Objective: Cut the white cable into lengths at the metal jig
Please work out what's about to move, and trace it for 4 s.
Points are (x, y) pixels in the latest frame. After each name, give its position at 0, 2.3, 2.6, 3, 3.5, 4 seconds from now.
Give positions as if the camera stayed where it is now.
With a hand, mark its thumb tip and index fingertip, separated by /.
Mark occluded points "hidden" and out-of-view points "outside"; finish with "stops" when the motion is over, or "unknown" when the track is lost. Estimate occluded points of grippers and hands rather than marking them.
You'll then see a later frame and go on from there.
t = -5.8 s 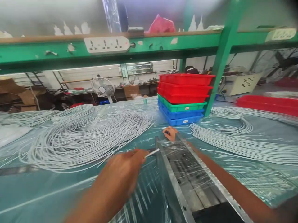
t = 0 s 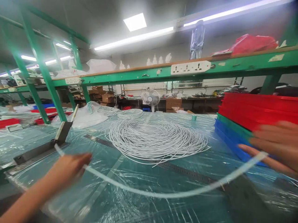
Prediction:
white cable length: hidden (179, 183) (182, 183) (179, 187) (176, 190) (177, 192)
left hand: (80, 160)/(87, 162) (249, 200)/(244, 216) (250, 196)/(251, 215) unknown

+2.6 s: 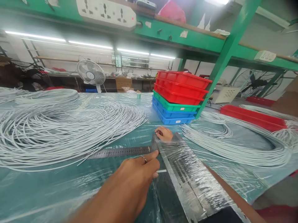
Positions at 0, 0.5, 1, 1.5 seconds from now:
white cable length: (74, 201) (83, 199) (89, 198) (93, 197)

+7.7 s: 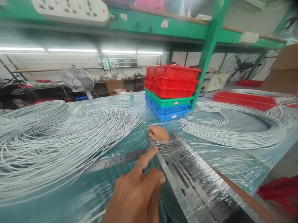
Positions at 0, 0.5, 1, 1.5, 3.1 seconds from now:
white cable length: (100, 216) (100, 218) outside (92, 222) (101, 214)
left hand: (152, 174)/(159, 185) (151, 174)/(161, 187) (152, 197)/(159, 188) (145, 192)/(158, 182) (155, 181)/(163, 175)

